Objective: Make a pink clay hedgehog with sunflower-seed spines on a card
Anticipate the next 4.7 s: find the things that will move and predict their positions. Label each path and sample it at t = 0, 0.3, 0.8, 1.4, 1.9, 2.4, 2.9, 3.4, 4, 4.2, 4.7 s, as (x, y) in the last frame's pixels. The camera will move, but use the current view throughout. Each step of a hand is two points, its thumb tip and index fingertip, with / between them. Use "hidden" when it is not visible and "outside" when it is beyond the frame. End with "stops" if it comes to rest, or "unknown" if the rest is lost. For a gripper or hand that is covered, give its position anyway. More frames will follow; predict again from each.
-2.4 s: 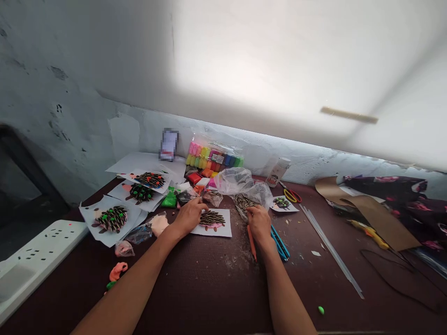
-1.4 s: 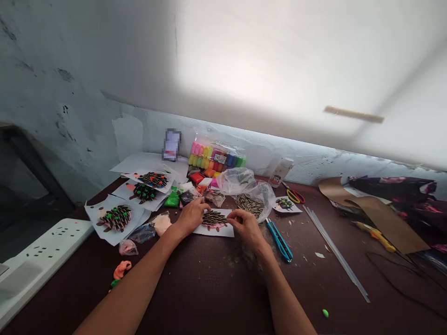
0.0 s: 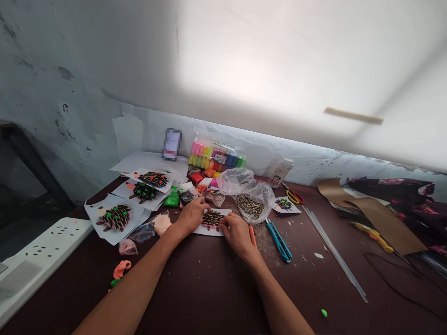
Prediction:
sunflower seed: hidden hidden hidden hidden (248, 203) (223, 222) (222, 223) (222, 224) (222, 223) hidden hidden
right hand: (223, 224)/(220, 227) (225, 220)/(223, 223) (250, 213)/(248, 211) (249, 212)/(246, 212) (248, 205)/(247, 208) (228, 223)/(227, 224) (226, 223)/(224, 225) (226, 223)/(224, 225) (226, 222)/(224, 223) (239, 213)/(236, 215) (248, 208)/(244, 206)

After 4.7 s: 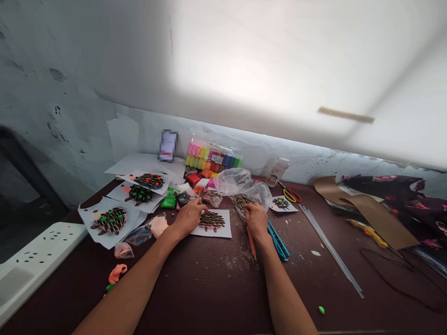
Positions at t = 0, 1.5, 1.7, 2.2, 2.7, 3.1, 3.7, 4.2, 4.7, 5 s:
sunflower seed: hidden (243, 205) (236, 209) (225, 222) (223, 223) (222, 224) hidden hidden hidden hidden
right hand: (245, 208)/(242, 206) (243, 205)/(244, 209) (237, 210)/(238, 215) (229, 223)/(227, 224) (228, 223)/(225, 225) (227, 224)/(224, 226) (227, 219)/(225, 222) (213, 225)/(202, 217) (211, 226)/(204, 222) (210, 227)/(205, 223)

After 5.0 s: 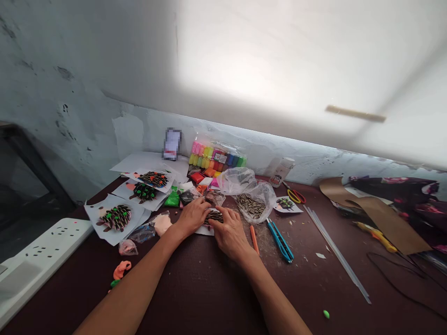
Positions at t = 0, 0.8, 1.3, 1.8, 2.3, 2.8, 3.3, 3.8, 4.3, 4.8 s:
right hand: (214, 226)/(208, 222) (218, 226)/(209, 217) (219, 224)/(210, 213) (220, 224)/(212, 213) (221, 224)/(213, 213) (228, 222)/(216, 212) (221, 220)/(211, 209) stops

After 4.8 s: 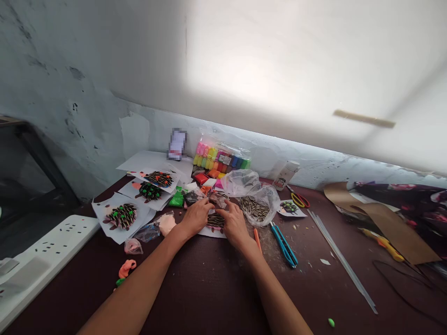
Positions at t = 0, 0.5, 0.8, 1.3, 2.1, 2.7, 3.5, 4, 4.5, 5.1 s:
left hand: (206, 210)/(214, 209) (207, 210)/(214, 210) (207, 209)/(213, 211) (208, 209)/(214, 211) (207, 209)/(214, 211) (204, 205)/(213, 206) (194, 196)/(201, 191) (194, 200)/(201, 192) (193, 202)/(195, 194) (196, 198)/(200, 188)
right hand: (224, 221)/(214, 210) (233, 219)/(222, 208) (236, 221)/(223, 211) (230, 222)/(217, 213) (230, 222)/(218, 213) (247, 215)/(241, 212) (240, 213)/(238, 218) stops

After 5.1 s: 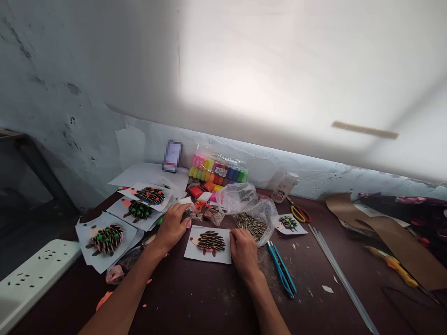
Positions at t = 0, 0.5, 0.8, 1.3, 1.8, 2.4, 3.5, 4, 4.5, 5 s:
bag of green clay: (160, 221) (160, 221) (160, 221) (160, 221) (170, 217) (181, 213) (189, 218) (192, 220) (199, 224) (204, 233)
bag of black clay: (186, 215) (188, 213) (178, 200) (189, 212) (198, 215) stops
left hand: (187, 215)/(192, 203) (187, 218)/(194, 204) (181, 204)/(181, 190) (194, 215)/(196, 210) (181, 214)/(188, 206) (172, 214)/(180, 205) (190, 210)/(189, 210) (196, 218)/(197, 210) (204, 223)/(203, 219) (209, 227)/(209, 230)
right hand: (233, 233)/(229, 238) (232, 234)/(228, 239) (232, 234)/(228, 238) (232, 234)/(228, 238) (232, 234)/(228, 238) (232, 234)/(228, 238) (232, 232)/(227, 233) (215, 225)/(209, 222) (221, 221)/(216, 220) (215, 227)/(211, 237)

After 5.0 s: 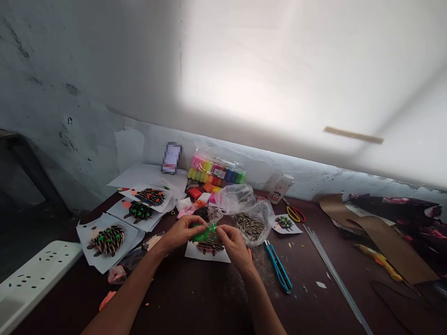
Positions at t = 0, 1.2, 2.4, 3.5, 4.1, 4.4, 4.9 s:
right hand: (216, 227)/(211, 237) (210, 236)/(208, 244) (210, 235)/(210, 242) (214, 235)/(216, 235) (209, 236)/(209, 234) stops

